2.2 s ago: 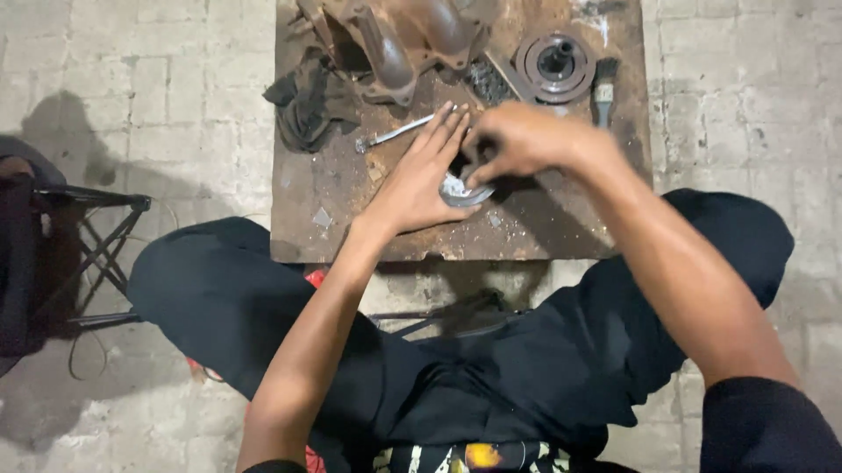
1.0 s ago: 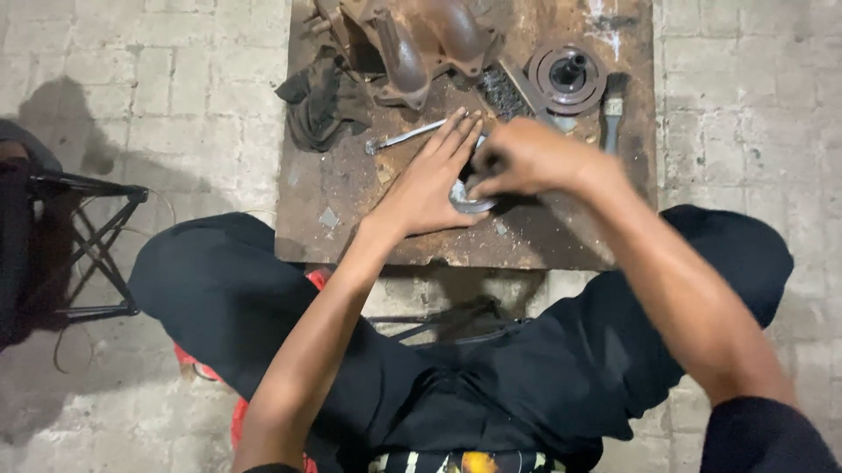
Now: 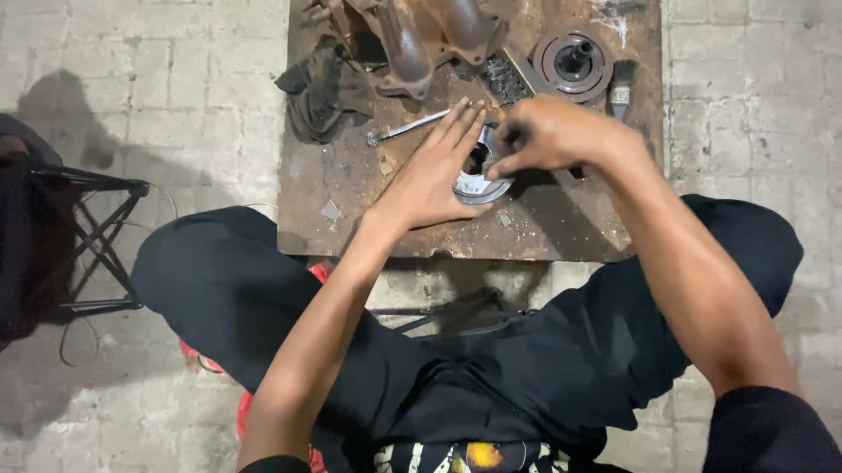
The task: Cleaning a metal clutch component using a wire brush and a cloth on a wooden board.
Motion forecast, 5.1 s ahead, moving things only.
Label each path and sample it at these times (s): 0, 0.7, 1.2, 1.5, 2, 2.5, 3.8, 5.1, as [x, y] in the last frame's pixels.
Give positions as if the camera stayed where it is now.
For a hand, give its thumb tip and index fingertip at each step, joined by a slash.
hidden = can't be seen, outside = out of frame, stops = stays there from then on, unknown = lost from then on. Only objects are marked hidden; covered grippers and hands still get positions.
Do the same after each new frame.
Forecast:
small gray piece of sandpaper: [493, 167] [493, 164] [477, 184] [490, 172] [487, 179] [493, 166] [476, 176] [475, 177]
right hand: [494, 182]/[502, 154] [494, 180]/[504, 151] [483, 193]/[499, 184] [496, 179]/[506, 163] [494, 185]/[500, 165] [503, 173]/[506, 149] [484, 188]/[504, 159] [485, 184]/[508, 165]

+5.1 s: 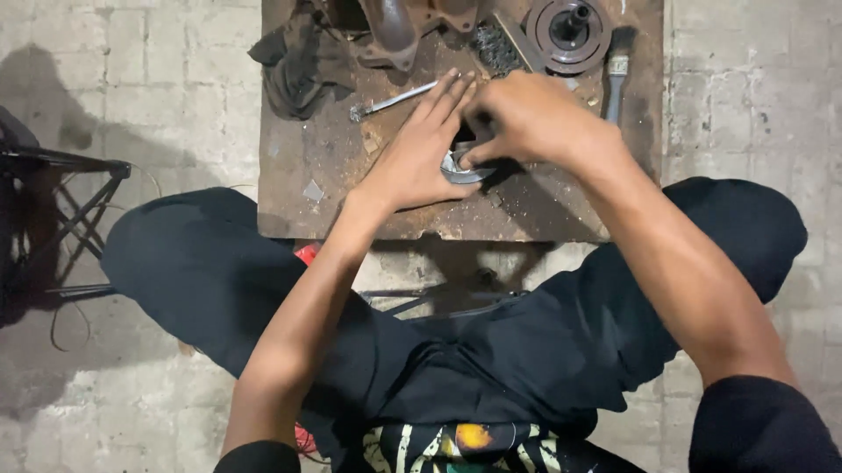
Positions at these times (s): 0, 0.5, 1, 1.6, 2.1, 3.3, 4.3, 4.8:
round silver metal clutch plate: [467, 146] [475, 129] [467, 151] stops
small gray piece of sandpaper: [464, 154] [489, 128] [462, 159] [493, 135] [464, 158] [482, 144] [468, 147] [482, 142]
right hand: [475, 161]/[499, 140] [480, 165]/[495, 133] [470, 170]/[485, 142] [500, 144]/[504, 99] [475, 165]/[483, 148] [487, 158]/[507, 119] [472, 162]/[489, 117] [485, 156]/[509, 124]

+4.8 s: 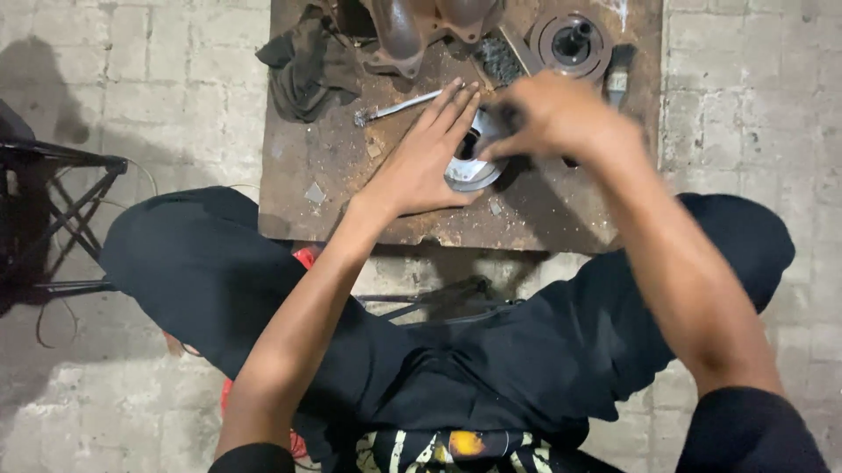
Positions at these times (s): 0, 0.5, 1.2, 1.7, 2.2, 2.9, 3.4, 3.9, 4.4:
small gray piece of sandpaper: [485, 147] [466, 159] [473, 159] [487, 146] [467, 159] [488, 157] [473, 151] stops
right hand: [489, 161]/[512, 131] [473, 168]/[497, 148] [477, 166]/[502, 153] [497, 156]/[508, 103] [470, 167]/[481, 144] [493, 169]/[496, 108] [473, 162]/[500, 141] [470, 169]/[485, 114] [475, 164]/[494, 126]

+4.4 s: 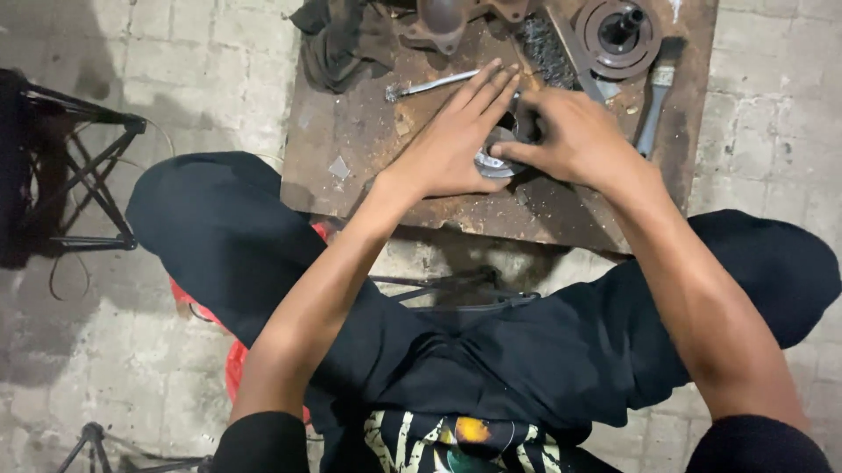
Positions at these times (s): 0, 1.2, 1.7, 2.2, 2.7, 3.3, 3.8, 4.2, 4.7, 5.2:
small gray piece of sandpaper: [500, 141] [505, 139] [512, 154] [513, 142] [512, 146] [514, 149] [510, 137] [514, 158] [511, 154] [509, 134]
left hand: [501, 180]/[517, 79] [492, 173]/[514, 72] [499, 171]/[513, 68] [504, 162]/[516, 73] [496, 166]/[516, 79] [496, 172]/[518, 76] [501, 170]/[515, 73] [495, 180]/[514, 72] [495, 175]/[514, 72] [505, 170]/[514, 77]
right hand: [501, 151]/[525, 112] [501, 146]/[517, 135] [508, 160]/[559, 120] [505, 149]/[542, 97] [506, 155]/[534, 98] [502, 149]/[528, 108] [504, 143]/[528, 104] [504, 161]/[520, 122] [501, 155]/[523, 118] [503, 140]/[525, 104]

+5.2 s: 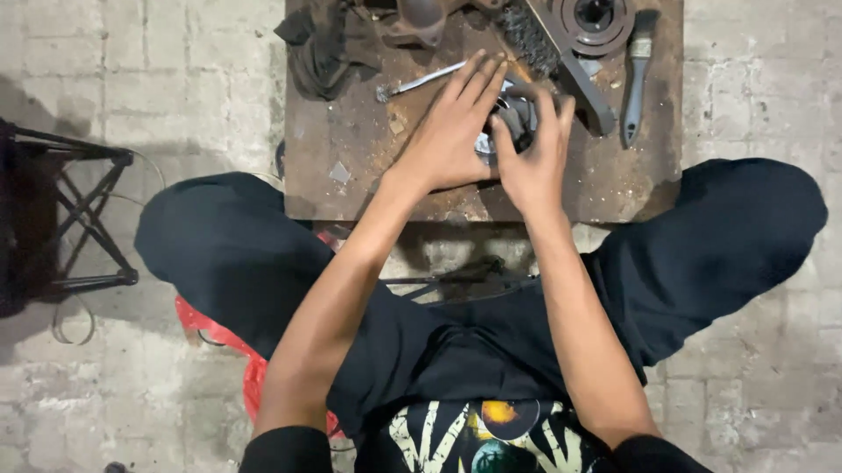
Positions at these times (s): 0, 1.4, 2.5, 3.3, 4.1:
small gray piece of sandpaper: [505, 121] [509, 136] [508, 119] [515, 144] [513, 145]
left hand: [501, 158]/[502, 66] [496, 167]/[504, 64] [489, 143]/[501, 72] [496, 162]/[506, 63] [494, 163]/[506, 65]
right hand: [499, 127]/[519, 90] [503, 141]/[523, 100] [503, 125]/[516, 74] [507, 151]/[520, 101] [506, 149]/[532, 103]

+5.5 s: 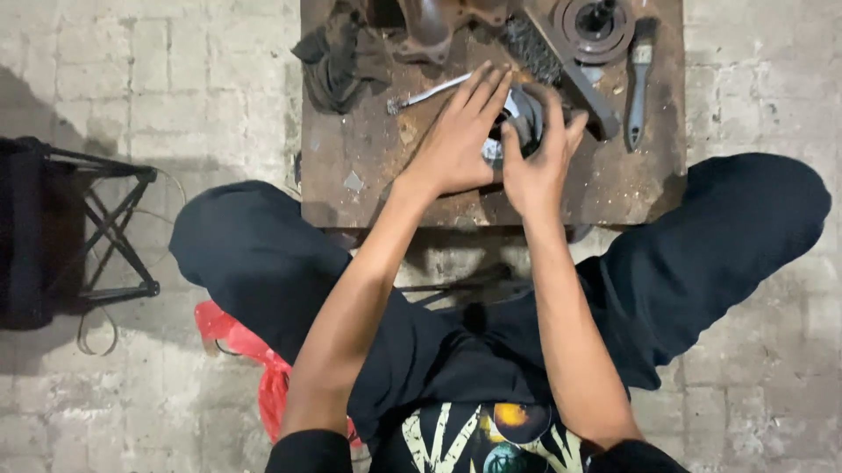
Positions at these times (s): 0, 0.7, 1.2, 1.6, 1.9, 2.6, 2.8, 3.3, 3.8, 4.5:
small gray piece of sandpaper: [516, 129] [518, 126] [517, 149] [512, 142] [513, 128] [513, 153] [510, 136] [511, 150] [522, 136] [507, 152]
right hand: [509, 133]/[547, 92] [505, 125]/[553, 85] [506, 146]/[529, 99] [499, 143]/[520, 93] [504, 136]/[522, 93] [500, 153]/[520, 102] [494, 140]/[513, 90] [500, 157]/[510, 124] [516, 140]/[536, 101] [499, 163]/[530, 122]

